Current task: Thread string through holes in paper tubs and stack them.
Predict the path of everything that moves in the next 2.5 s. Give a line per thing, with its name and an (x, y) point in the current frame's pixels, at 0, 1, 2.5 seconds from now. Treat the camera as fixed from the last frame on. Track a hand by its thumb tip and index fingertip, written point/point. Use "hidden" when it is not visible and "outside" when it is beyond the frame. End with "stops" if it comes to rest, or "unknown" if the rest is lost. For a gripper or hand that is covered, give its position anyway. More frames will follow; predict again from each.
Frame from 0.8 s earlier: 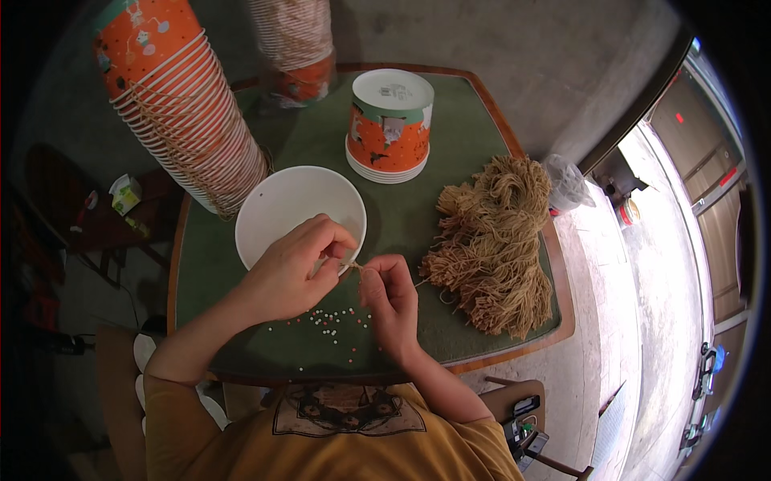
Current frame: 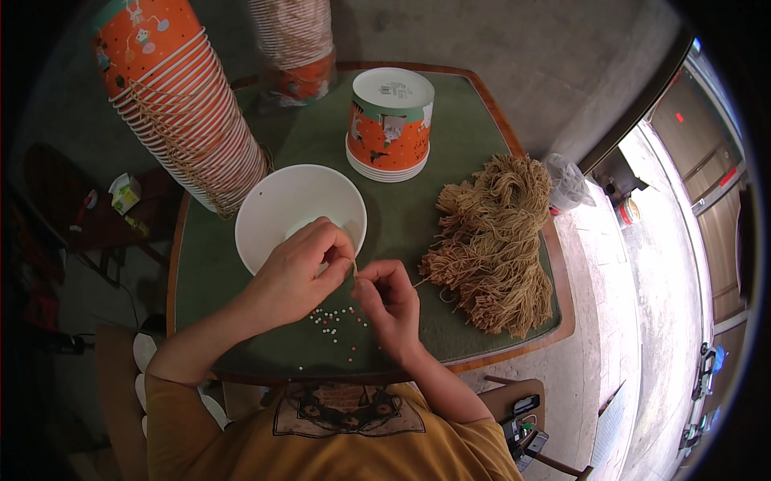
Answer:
left hand: (347, 265)/(339, 257) (346, 261)/(340, 265) (343, 246)/(339, 251)
right hand: (357, 283)/(362, 277) (354, 273)/(361, 267) (347, 268)/(356, 262)

